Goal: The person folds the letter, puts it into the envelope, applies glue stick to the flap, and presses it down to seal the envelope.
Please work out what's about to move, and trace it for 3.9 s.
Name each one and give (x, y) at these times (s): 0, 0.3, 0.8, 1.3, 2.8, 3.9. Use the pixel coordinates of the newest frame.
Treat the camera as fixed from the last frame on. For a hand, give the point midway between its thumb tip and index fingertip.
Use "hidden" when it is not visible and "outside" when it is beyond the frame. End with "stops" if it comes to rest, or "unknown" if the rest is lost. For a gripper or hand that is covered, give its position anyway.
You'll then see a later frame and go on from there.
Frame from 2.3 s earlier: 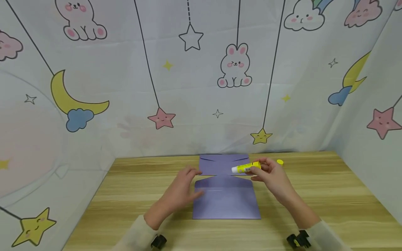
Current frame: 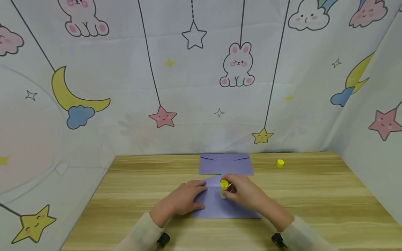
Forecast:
yellow glue stick: (224, 190) (218, 190) (226, 191) (234, 189) (233, 190) (233, 162)
right hand: (218, 187) (211, 187) (220, 190) (228, 186) (226, 186) (236, 160)

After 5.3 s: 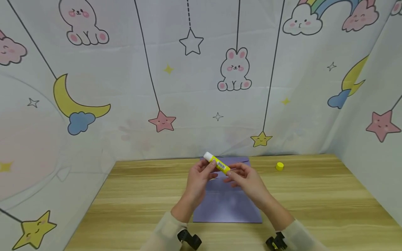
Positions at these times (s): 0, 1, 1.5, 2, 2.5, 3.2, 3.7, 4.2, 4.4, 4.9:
yellow glue stick: (217, 163) (221, 169) stops
right hand: (223, 169) (223, 179) stops

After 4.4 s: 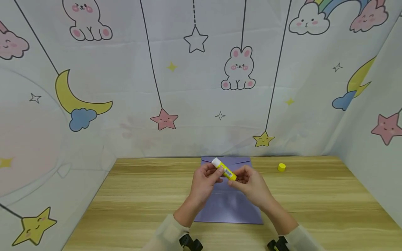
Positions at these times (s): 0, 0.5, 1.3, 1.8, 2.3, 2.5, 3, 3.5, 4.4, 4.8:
yellow glue stick: (224, 169) (223, 168) (224, 169) (225, 170) (223, 168) (224, 170) (220, 169) (212, 166) (211, 174) (211, 176)
left hand: (219, 167) (218, 166) (218, 166) (220, 168) (218, 165) (219, 166) (215, 164) (211, 162) (211, 173) (211, 175)
right hand: (227, 178) (226, 177) (225, 175) (227, 179) (225, 178) (226, 180) (226, 177) (259, 160) (273, 166) (272, 163)

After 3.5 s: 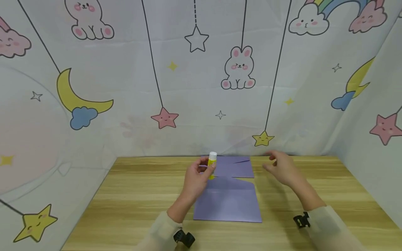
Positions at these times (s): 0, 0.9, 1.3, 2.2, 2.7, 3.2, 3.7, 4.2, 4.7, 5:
yellow glue stick: (212, 165) (211, 173) (211, 174) (211, 173) (212, 174) (216, 174) (217, 176) stops
yellow glue stick cap: (281, 166) (280, 165) (279, 164) (239, 169) (234, 171) (231, 173) stops
left hand: (210, 161) (211, 172) (211, 174) (211, 173) (212, 174) (214, 176) stops
right hand: (258, 159) (273, 166) (272, 163) (235, 169) (229, 172) (227, 173) stops

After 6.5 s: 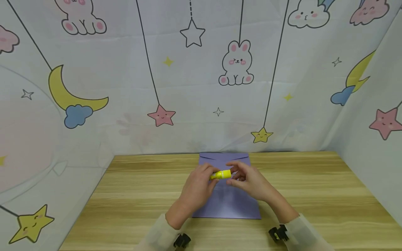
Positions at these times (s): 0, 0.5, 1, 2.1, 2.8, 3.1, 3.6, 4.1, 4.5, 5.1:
yellow glue stick: (217, 175) (218, 177) (218, 177) (214, 175) (221, 177) (222, 178) (223, 177) (240, 168) (266, 160) (285, 161)
yellow glue stick cap: (227, 174) (228, 175) (228, 175) (214, 162) (211, 170) (211, 171) (213, 170) (230, 161) (256, 154) (275, 156)
left hand: (216, 176) (216, 177) (216, 177) (211, 171) (216, 175) (216, 175) (214, 173) (208, 170) (201, 170) (194, 170)
right hand: (222, 173) (223, 176) (223, 176) (220, 174) (216, 180) (216, 180) (218, 178) (234, 169) (259, 161) (278, 160)

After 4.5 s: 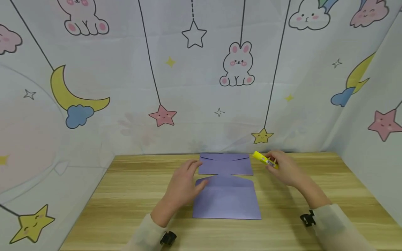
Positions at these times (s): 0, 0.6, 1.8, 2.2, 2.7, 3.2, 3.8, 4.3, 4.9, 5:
yellow glue stick: (266, 160) (285, 162) (287, 166) stops
yellow glue stick cap: (257, 155) (276, 157) (278, 161) stops
left hand: (202, 170) (195, 171) (196, 173) (195, 173) (196, 171) (200, 176) (199, 178) (199, 181) (199, 188) (199, 188)
right hand: (260, 162) (278, 161) (281, 165) (279, 160) (255, 164) (240, 176) (239, 177) (241, 180) (242, 189) (241, 189)

